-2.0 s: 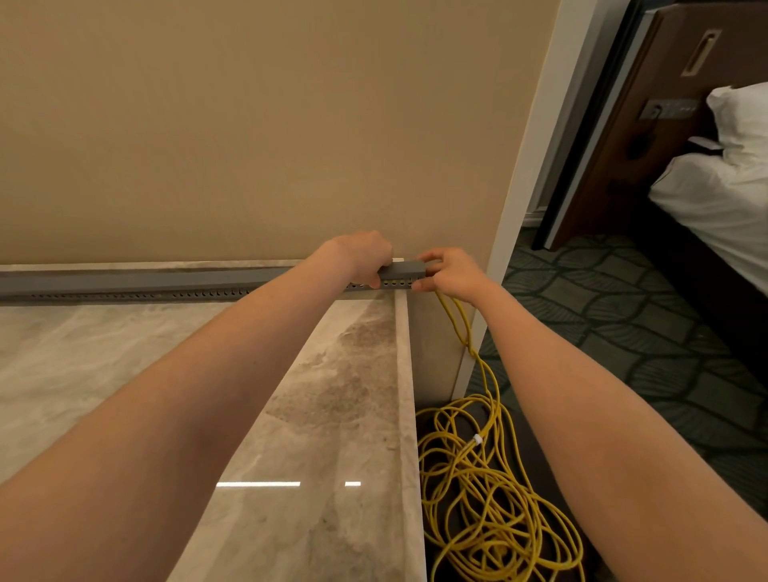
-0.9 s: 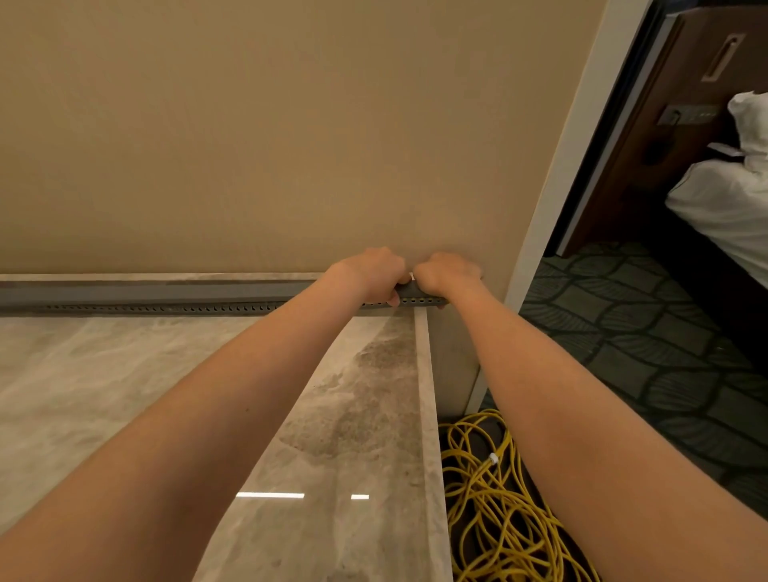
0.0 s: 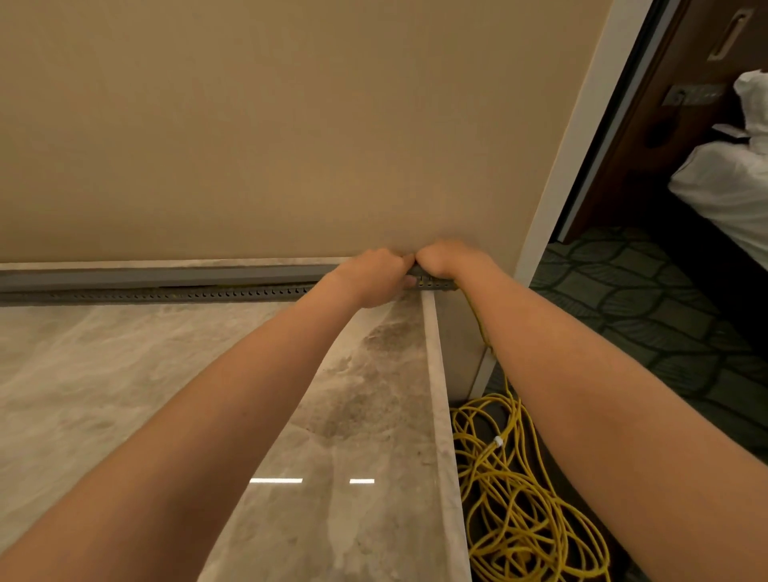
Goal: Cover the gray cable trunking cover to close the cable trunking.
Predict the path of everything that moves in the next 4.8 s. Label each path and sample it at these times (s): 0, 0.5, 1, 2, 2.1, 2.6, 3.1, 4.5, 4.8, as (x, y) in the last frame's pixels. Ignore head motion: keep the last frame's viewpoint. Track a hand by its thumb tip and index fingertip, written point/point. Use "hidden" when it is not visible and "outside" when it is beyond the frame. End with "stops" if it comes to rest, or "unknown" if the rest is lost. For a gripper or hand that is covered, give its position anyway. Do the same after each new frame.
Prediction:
long gray cable trunking cover: (216, 276) (212, 278) (213, 277) (218, 279) (222, 278) (229, 277) (237, 275) (241, 275) (243, 275)
left hand: (409, 276)/(405, 261) (408, 280)/(402, 270) (410, 285)/(403, 274) (400, 267)/(387, 279) (408, 267)/(399, 279) (420, 279)/(419, 263) (418, 276)/(415, 267) (414, 288)/(416, 265) (409, 258)/(407, 280)
right hand: (411, 260)/(417, 275) (421, 263)/(424, 277) (407, 259)/(419, 279) (420, 246)/(431, 262) (420, 248)/(431, 265) (433, 239)/(425, 264) (443, 288)/(436, 268) (431, 254)/(429, 277) (435, 251)/(437, 254)

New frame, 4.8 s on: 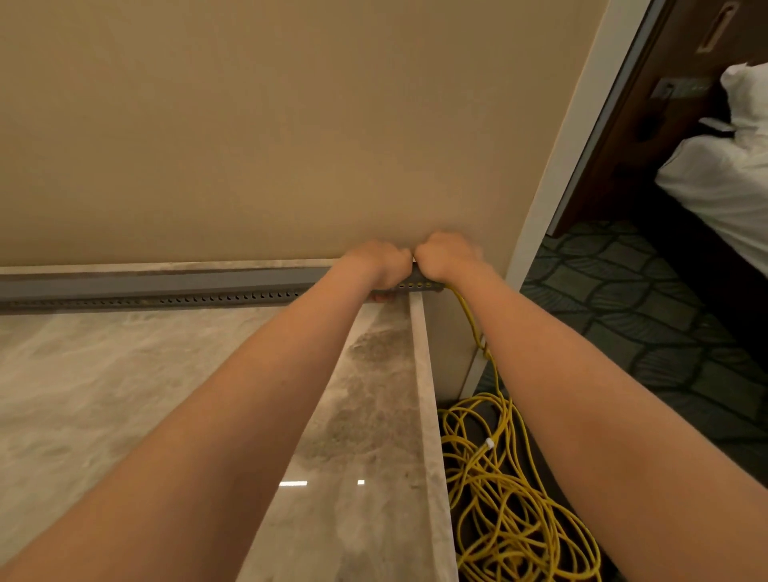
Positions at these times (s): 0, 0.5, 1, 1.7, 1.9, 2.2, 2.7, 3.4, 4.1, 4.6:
long gray cable trunking cover: (216, 281) (223, 281) (212, 279) (209, 281) (209, 283) (215, 281) (218, 282) (214, 282) (206, 274) (194, 274)
left hand: (395, 260)/(393, 283) (396, 263)/(400, 282) (408, 239)/(396, 260) (430, 274)/(427, 254) (432, 281)/(416, 272) (425, 285)/(416, 274) (423, 278)/(431, 241) (401, 288)/(428, 242) (406, 277)/(431, 240) (403, 284)/(410, 252)
right hand: (423, 252)/(425, 254) (420, 253)/(424, 256) (420, 254)/(416, 261) (426, 286)/(437, 275) (427, 288)/(446, 280) (424, 295)/(439, 271) (434, 292)/(432, 265) (449, 271)/(438, 282) (443, 269)/(429, 285) (440, 268)/(426, 280)

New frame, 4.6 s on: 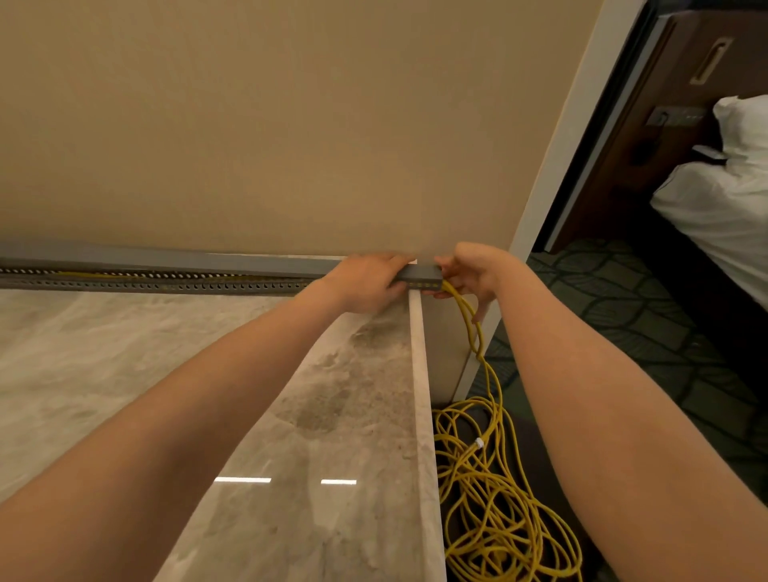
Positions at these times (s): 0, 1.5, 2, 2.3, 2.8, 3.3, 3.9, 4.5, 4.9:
long gray cable trunking cover: (216, 262) (197, 267) (152, 265) (92, 265) (66, 261) (100, 269) (102, 270) (67, 271) (50, 269)
left hand: (404, 280)/(412, 253) (358, 289)/(361, 259) (313, 288)/(315, 251) (229, 284)/(237, 244) (109, 296)/(134, 256) (119, 279)/(141, 253) (77, 277)/(96, 268) (16, 283)/(37, 272) outside
right hand: (439, 267)/(425, 278) (421, 271)/(426, 274) (378, 261)/(391, 248) (252, 281)/(259, 268) (181, 281)/(183, 257) (197, 277)/(190, 264) (129, 284)/(141, 277) (100, 275)/(112, 275) (74, 286)/(94, 278)

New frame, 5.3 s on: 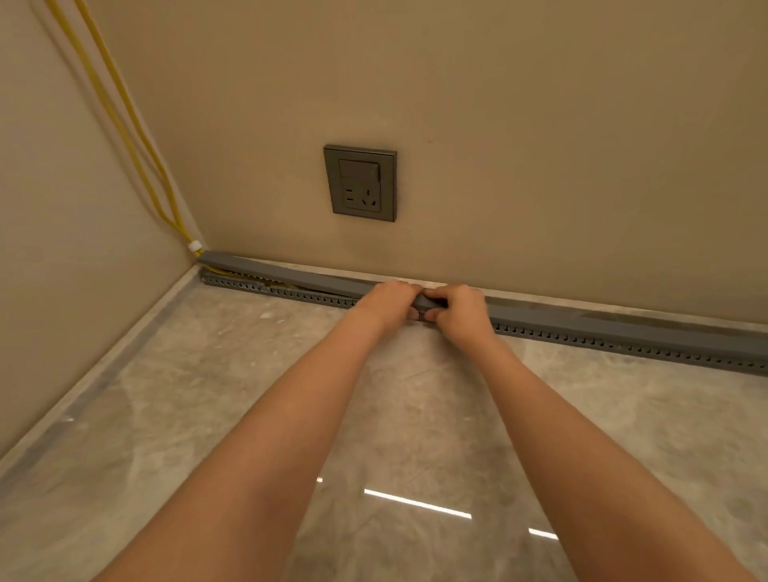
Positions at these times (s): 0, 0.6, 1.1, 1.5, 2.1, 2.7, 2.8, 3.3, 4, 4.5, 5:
long gray cable trunking cover: (468, 306) (453, 301) (422, 300) (394, 297) (370, 295) (378, 294) (378, 296) (373, 298) (369, 294) (372, 296) (375, 292)
left hand: (413, 309)/(418, 294) (326, 295)/(333, 282) (325, 293)/(329, 288) (270, 288)/(295, 267) (241, 276)/(256, 264) (248, 260)/(253, 270) (237, 265)/(241, 272) (241, 267)/(252, 273) (250, 290)/(251, 283) (248, 280)/(254, 280) (245, 287)/(234, 283)
right hand: (427, 315)/(423, 295) (433, 310)/(428, 291) (330, 294)/(333, 291) (332, 294)/(336, 290) (262, 287)/(273, 281) (260, 287)/(276, 272) (262, 288)/(279, 276) (256, 288)/(264, 270) (258, 293)/(271, 288) (257, 286)/(277, 281) (268, 285)/(270, 275)

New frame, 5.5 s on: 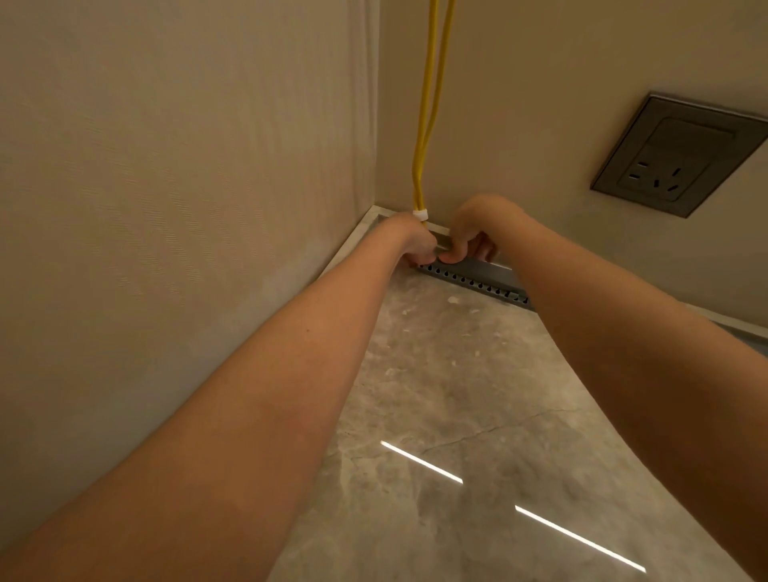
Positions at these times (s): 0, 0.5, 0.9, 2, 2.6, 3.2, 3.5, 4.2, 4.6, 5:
long gray cable trunking cover: (504, 275) (513, 279) (626, 311) (649, 311) (656, 313) (622, 312) (617, 313) (617, 311) (632, 310) (629, 308)
left hand: (426, 247)/(412, 260) (424, 251)/(414, 259) (441, 244)/(426, 249) (442, 247)/(427, 249) (424, 248)/(414, 248) (433, 253)/(437, 254) (436, 255)/(434, 251) (429, 249)/(433, 250) (422, 225)/(413, 252) (454, 271)/(467, 234)
right hand: (449, 260)/(467, 255) (446, 260)/(469, 247) (433, 255)/(463, 254) (450, 256)/(471, 255) (447, 260)/(469, 252) (447, 265)/(449, 256) (443, 260)/(452, 255) (449, 275)/(453, 248) (478, 285)/(474, 253) (471, 281)/(457, 244)

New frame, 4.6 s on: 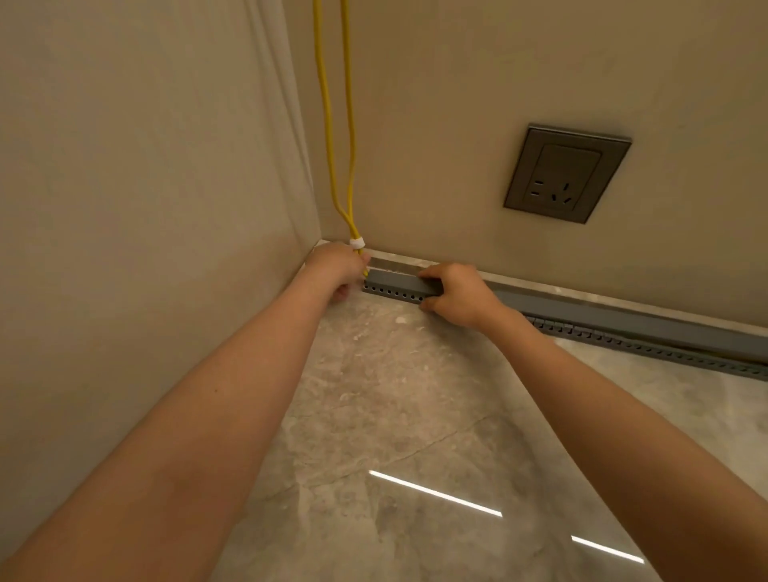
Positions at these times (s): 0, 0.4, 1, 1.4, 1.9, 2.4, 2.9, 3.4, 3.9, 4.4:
long gray cable trunking cover: (558, 310) (556, 308) (585, 304) (618, 311) (652, 320) (658, 322) (657, 321) (644, 319) (642, 318) (668, 320)
left hand: (365, 253)/(359, 280) (399, 293)/(408, 257) (383, 271)/(393, 245) (503, 305)/(517, 265) (578, 313)/(602, 292) (577, 312)/(594, 288) (582, 310)/(600, 285) (571, 303)/(592, 288) (549, 339)/(549, 317) (654, 327)/(659, 289)
right hand: (422, 304)/(417, 274) (416, 300)/(399, 267) (488, 304)/(493, 273) (533, 316)/(521, 273) (626, 326)/(605, 304) (670, 331)/(646, 290) (684, 329)/(644, 301) (678, 330)/(658, 325) (670, 338)/(663, 300) (675, 340)/(674, 298)

